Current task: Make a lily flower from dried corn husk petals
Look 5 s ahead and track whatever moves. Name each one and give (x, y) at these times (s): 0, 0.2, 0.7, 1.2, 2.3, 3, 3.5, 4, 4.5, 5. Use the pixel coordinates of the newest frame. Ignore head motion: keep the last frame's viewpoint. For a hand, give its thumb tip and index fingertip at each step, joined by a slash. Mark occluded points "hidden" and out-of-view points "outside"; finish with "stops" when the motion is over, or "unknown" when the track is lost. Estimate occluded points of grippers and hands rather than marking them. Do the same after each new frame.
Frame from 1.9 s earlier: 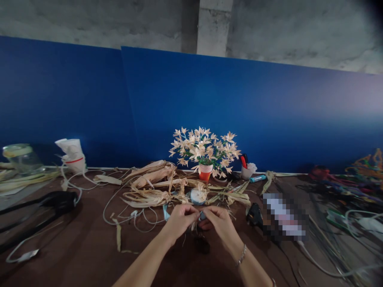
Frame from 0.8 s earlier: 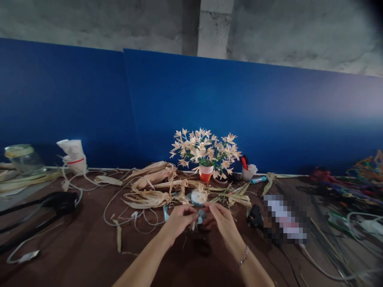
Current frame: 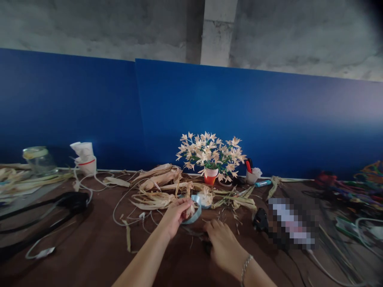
black-handled scissors: (203, 239) (206, 238) (225, 239) (211, 226) stops
corn husk lily flower: (190, 210) (189, 209) (189, 205) (194, 208) (199, 216) (199, 215) stops
left hand: (193, 201)/(193, 206) (193, 201)/(191, 206) (189, 198)/(188, 200) (192, 203)/(191, 204) (196, 209)/(193, 211) (195, 204)/(193, 206) (196, 205)/(193, 206) (196, 204)/(193, 205) (196, 203)/(194, 207) (198, 205)/(195, 207)
right hand: (215, 246)/(205, 232) (219, 245)/(206, 230) (225, 250)/(217, 234) (210, 234)/(206, 226) (202, 227)/(195, 217) (202, 228)/(197, 215) (203, 228)/(197, 218) (204, 226)/(199, 218) stops

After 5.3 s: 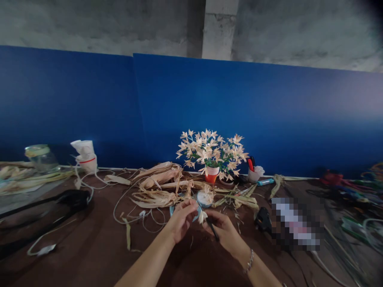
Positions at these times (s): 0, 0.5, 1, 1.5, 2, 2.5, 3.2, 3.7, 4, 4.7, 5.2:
black-handled scissors: (210, 225) (210, 225) (213, 216) (205, 237) (201, 244) (205, 249) stops
corn husk lily flower: (202, 216) (203, 217) (198, 213) (188, 203) (199, 207) (207, 221) (217, 212) (216, 214) (211, 210) (212, 213) (212, 215)
light blue ribbon strip: (197, 213) (199, 209) (193, 218) (191, 222) (191, 222) hidden hidden hidden hidden hidden hidden
left hand: (198, 206)/(196, 207) (199, 207)/(196, 210) (194, 202)/(194, 203) (183, 195)/(182, 189) (191, 198)/(191, 200) (202, 206)/(202, 213) (207, 219)/(213, 216) (209, 220)/(213, 222) (208, 218)/(209, 219) (209, 216)/(210, 219) (208, 218)/(209, 222)
right hand: (203, 224)/(198, 216) (202, 225)/(199, 216) (207, 221)/(209, 211) (211, 248)/(205, 234) (207, 256)/(199, 235) (213, 217)/(207, 211) (211, 214)/(212, 217) (211, 216)/(214, 221) (211, 219)/(212, 215) (215, 216)/(217, 225) (218, 212)/(219, 219)

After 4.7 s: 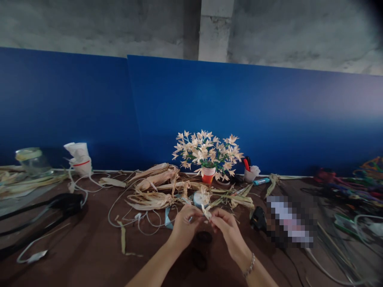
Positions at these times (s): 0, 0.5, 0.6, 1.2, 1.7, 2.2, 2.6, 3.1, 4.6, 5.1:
right hand: (210, 217)/(213, 225) (213, 212)/(215, 220) (213, 213)/(216, 220) (209, 220)/(212, 227) (207, 222)/(210, 228) (206, 223)/(208, 230) (212, 214)/(213, 220) (213, 214)/(212, 213) (209, 221)/(209, 224) (209, 223)/(209, 225)

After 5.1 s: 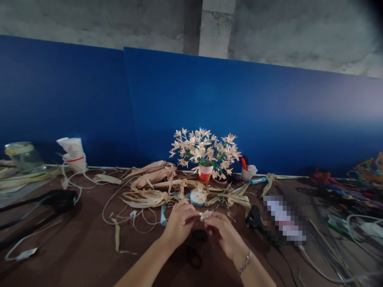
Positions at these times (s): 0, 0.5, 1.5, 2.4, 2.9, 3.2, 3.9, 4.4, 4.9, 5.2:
corn husk lily flower: (205, 214) (205, 213) (204, 214) (200, 210) (210, 199) (200, 188) (199, 190) hidden hidden hidden
small corn husk petal piece: hidden hidden hidden hidden hidden hidden hidden (208, 189) (193, 203) (188, 197)
left hand: (200, 216)/(202, 220) (203, 218)/(202, 224) (203, 218)/(204, 218) (200, 215)/(201, 213) (192, 206)/(192, 197) (180, 197)/(182, 196) (179, 197)/(182, 197) (183, 198)/(186, 199) (194, 208)/(195, 211) (190, 202)/(189, 207)
right hand: (205, 221)/(205, 224) (205, 219)/(207, 225) (206, 214)/(208, 220) (204, 214)/(202, 214) (213, 203)/(211, 204) (206, 193)/(204, 195) (201, 195)/(202, 194) (210, 187)/(209, 190) (198, 203)/(194, 205) (204, 201)/(200, 201)

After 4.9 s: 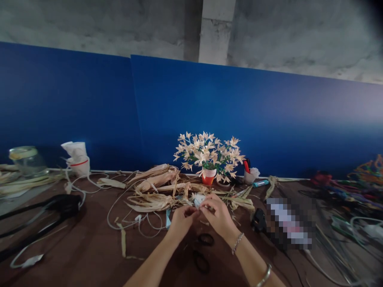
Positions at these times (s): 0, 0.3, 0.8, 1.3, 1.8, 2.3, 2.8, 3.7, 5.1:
small corn husk petal piece: (198, 206) (193, 201) (185, 196) (184, 197) (186, 199) (191, 201) (191, 205) (199, 208) (196, 208)
thin husk stamen strip: hidden hidden hidden hidden hidden hidden (214, 214) (205, 210) (197, 216)
left hand: (199, 211)/(200, 214) (196, 206)/(195, 210) (187, 200)/(187, 205) (189, 201)/(189, 203) (193, 203)/(192, 207) (195, 206)/(194, 208) (198, 210)/(195, 211) (201, 213)/(197, 215) (196, 212)/(199, 213)
right hand: (204, 206)/(200, 209) (210, 204)/(205, 205) (204, 226)/(200, 228) (218, 219)/(215, 220) (218, 216)/(214, 216) (222, 210)/(219, 212) (220, 219)/(217, 218) (208, 209)/(207, 210) (198, 218)/(199, 221)

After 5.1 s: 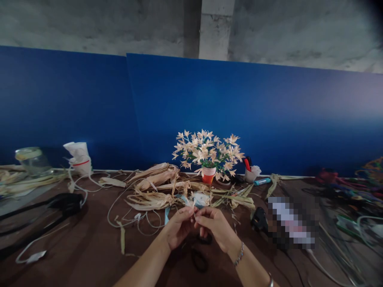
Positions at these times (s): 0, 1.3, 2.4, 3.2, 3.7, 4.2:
black hot glue gun: (260, 221) (260, 221) (260, 221) (260, 221) (262, 220) (220, 211)
thin husk stamen strip: (195, 215) (197, 212) (199, 211) (206, 210) (204, 220) (203, 220)
right hand: (195, 217)/(197, 220) (197, 215)/(198, 217) (199, 217)/(197, 220) (211, 212)/(209, 213) (269, 231)/(269, 223) (214, 216)/(215, 213)

